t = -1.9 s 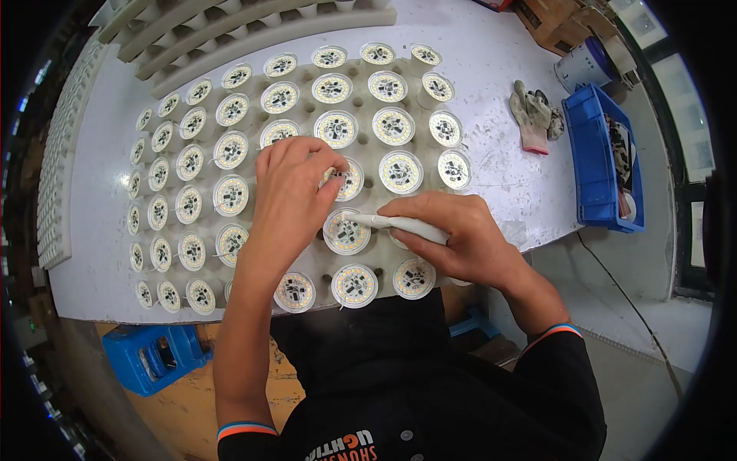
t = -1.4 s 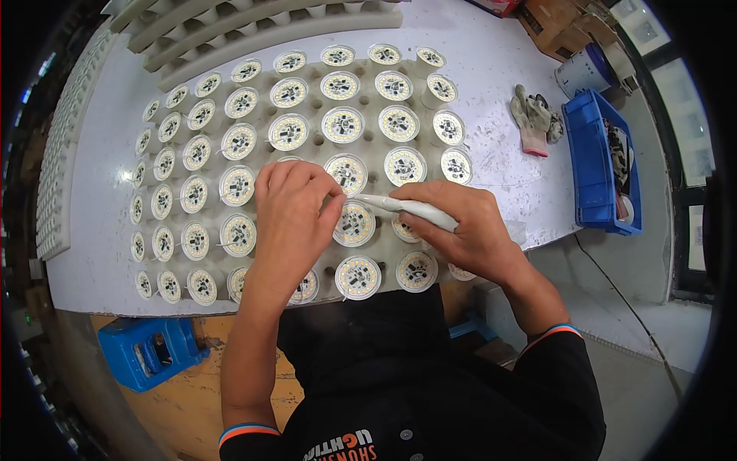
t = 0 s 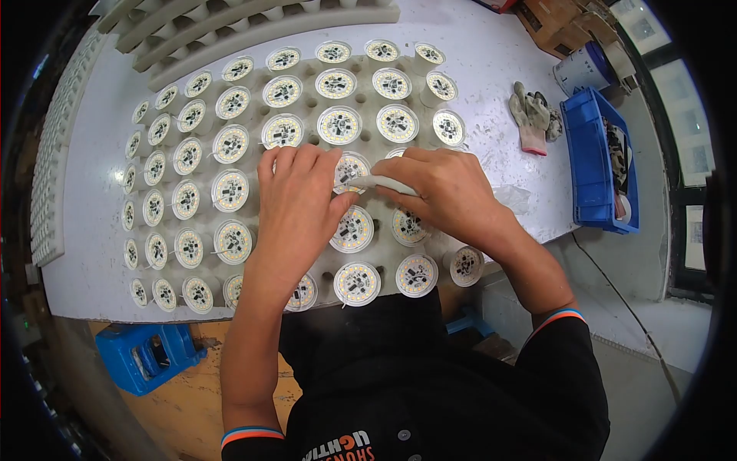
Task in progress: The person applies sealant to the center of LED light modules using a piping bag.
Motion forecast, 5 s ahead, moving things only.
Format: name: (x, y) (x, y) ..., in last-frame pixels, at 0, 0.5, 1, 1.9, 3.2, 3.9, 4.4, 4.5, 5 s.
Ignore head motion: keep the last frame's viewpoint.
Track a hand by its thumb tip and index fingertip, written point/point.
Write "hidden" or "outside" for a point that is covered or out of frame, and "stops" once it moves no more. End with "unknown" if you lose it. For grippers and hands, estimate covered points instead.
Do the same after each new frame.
white sealant piping bag: (403, 188) (403, 187) (403, 188) (429, 177) (423, 178) (430, 172) (427, 136) (416, 137) (394, 136)
left hand: (347, 198)/(338, 154) (347, 199)/(338, 153) (347, 198)/(338, 155) (345, 133)/(345, 115) (330, 139)/(323, 129) (326, 152)/(317, 144) (345, 146)/(328, 107) (342, 147)/(333, 104) (339, 151)/(338, 106)
right hand: (388, 196)/(383, 175) (389, 195)/(386, 175) (389, 194)/(389, 177) (402, 179)/(397, 154) (398, 180)/(392, 153) (402, 174)/(397, 148) (398, 142)/(397, 117) (390, 143)/(388, 118) (374, 143)/(374, 125)

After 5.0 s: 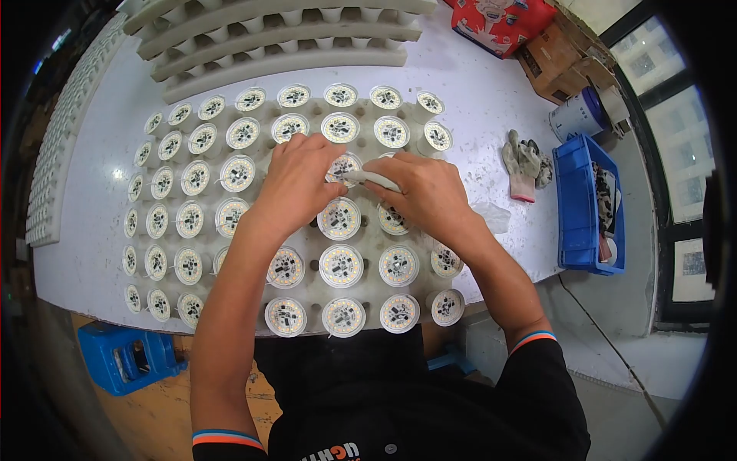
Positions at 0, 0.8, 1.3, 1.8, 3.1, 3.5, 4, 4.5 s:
white sealant piping bag: (389, 184) (388, 184) (388, 184) (407, 172) (448, 161) (463, 155) (415, 124) (387, 137)
left hand: (338, 192)/(341, 150) (338, 191)/(341, 149) (338, 192)/(341, 149) (329, 155)/(330, 128) (357, 140)/(341, 129) (348, 147)/(337, 114) (341, 147)/(328, 113) (332, 148)/(340, 112)
right hand: (370, 189)/(373, 172) (368, 187)/(375, 173) (368, 187)/(378, 174) (383, 171)/(384, 153) (420, 153)/(421, 132) (430, 151)/(432, 130) (392, 130)/(392, 110) (369, 145)/(369, 125)

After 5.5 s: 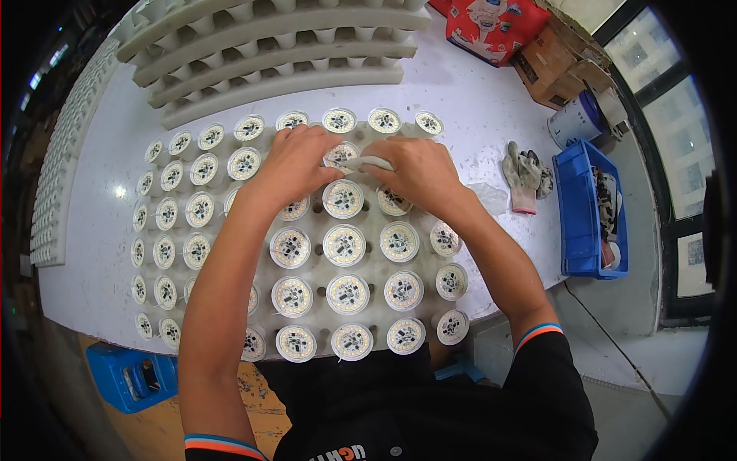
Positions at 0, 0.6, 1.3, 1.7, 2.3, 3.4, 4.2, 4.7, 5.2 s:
white sealant piping bag: (383, 165) (390, 161) (413, 150) (424, 144) (422, 144) (376, 127) (373, 126) (373, 126) (428, 96)
left hand: (334, 177)/(338, 140) (332, 172)/(337, 139) (330, 127)/(328, 117) (337, 117)/(336, 108) (314, 120)/(350, 102) (330, 138)/(333, 112) (331, 139)/(335, 113) (330, 139)/(334, 112) (328, 130)/(333, 99)
right hand: (370, 173)/(370, 157) (373, 163)/(374, 151) (388, 145)/(384, 131) (399, 139)/(397, 123) (393, 140)/(397, 123) (368, 135)/(363, 121) (365, 135)/(362, 122) (364, 133)/(366, 124) (400, 98)/(398, 86)

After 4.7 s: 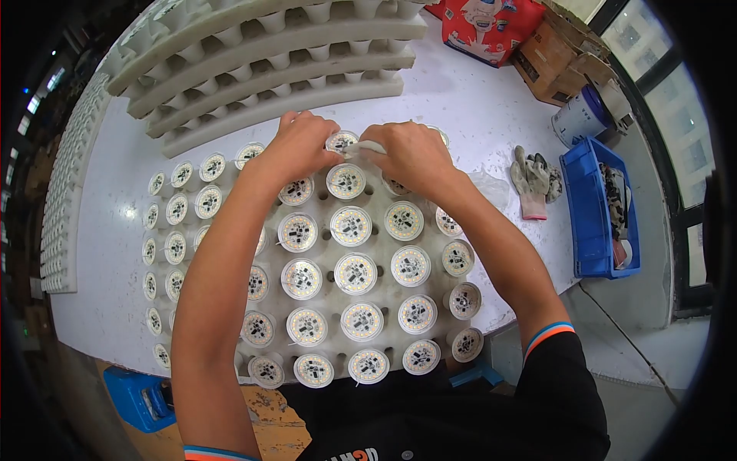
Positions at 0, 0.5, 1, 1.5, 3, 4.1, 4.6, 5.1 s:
white sealant piping bag: (377, 148) (431, 116) (544, 319) (510, 367) (466, 379) (465, 376) (477, 375) (496, 365)
left hand: (334, 162)/(335, 134) (331, 155)/(332, 122) (382, 349)/(385, 342) (423, 363)/(431, 354) (414, 374)/(421, 341) (414, 373)/(421, 341) (413, 367)/(420, 342) (402, 325)/(405, 317)
right hand: (367, 156)/(368, 145) (402, 120)/(399, 106) (529, 325)/(526, 296) (488, 370)/(489, 350) (448, 378)/(450, 364) (446, 376)/(449, 365) (455, 378)/(456, 364) (475, 366)/(473, 350)

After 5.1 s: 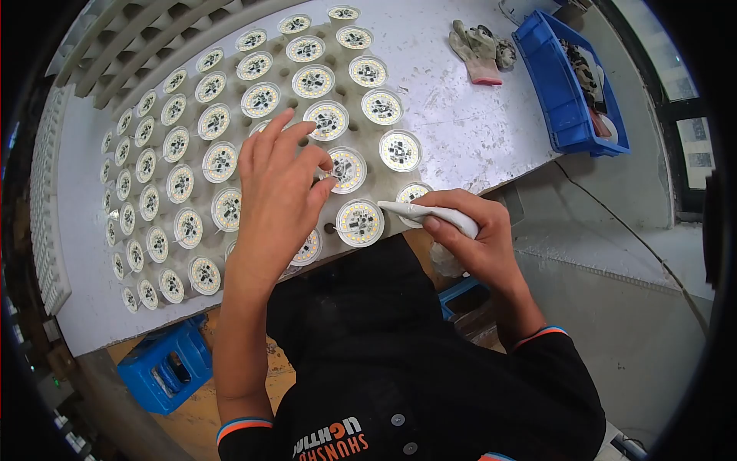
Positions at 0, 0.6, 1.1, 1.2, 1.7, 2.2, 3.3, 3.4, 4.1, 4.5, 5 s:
white sealant piping bag: (454, 221) (456, 213) (459, 206) (458, 206) (455, 206) (455, 205) (459, 198) stops
left hand: (324, 185)/(321, 171) (327, 178)/(327, 169) (330, 170)/(326, 161) (330, 170)/(327, 161) (324, 179)/(325, 165) (337, 181)/(342, 159) (334, 179)/(345, 164) (334, 178)/(344, 162) (330, 180)/(344, 161) (332, 179)/(338, 157) (333, 178)/(334, 163)
right hand: (425, 225)/(417, 202) (426, 216)/(420, 196) (430, 209)/(423, 191) (431, 208)/(423, 190) (428, 207)/(421, 191) (428, 207)/(420, 189) (435, 197)/(428, 181) stops

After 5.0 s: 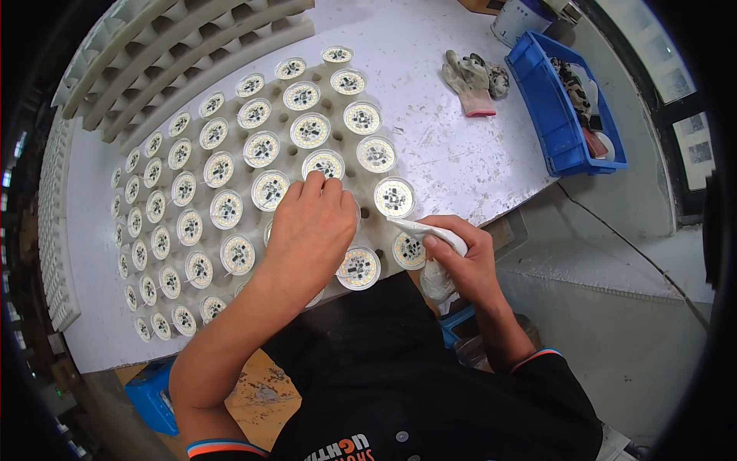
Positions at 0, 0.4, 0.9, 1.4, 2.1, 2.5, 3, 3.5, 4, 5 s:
white sealant piping bag: (447, 240) (448, 239) (446, 238) (445, 236) (448, 233) (460, 231) (450, 227) (413, 231) (401, 230) (395, 230)
left hand: (332, 226)/(332, 212) (340, 226)/(342, 213) (331, 228)/(341, 214) (336, 224)/(340, 216) (329, 194)/(341, 179) (329, 225)/(362, 205) (321, 238)/(337, 195) (321, 239)/(339, 198) (330, 242)/(342, 195) (332, 243)/(340, 196)
right hand: (424, 241)/(418, 225) (424, 242)/(417, 226) (423, 239)/(416, 223) (424, 240)/(417, 224) (428, 239)/(422, 221) (445, 242)/(439, 220) (420, 241)/(416, 210) (393, 243)/(381, 214) (386, 237)/(370, 215) (382, 238)/(374, 220)

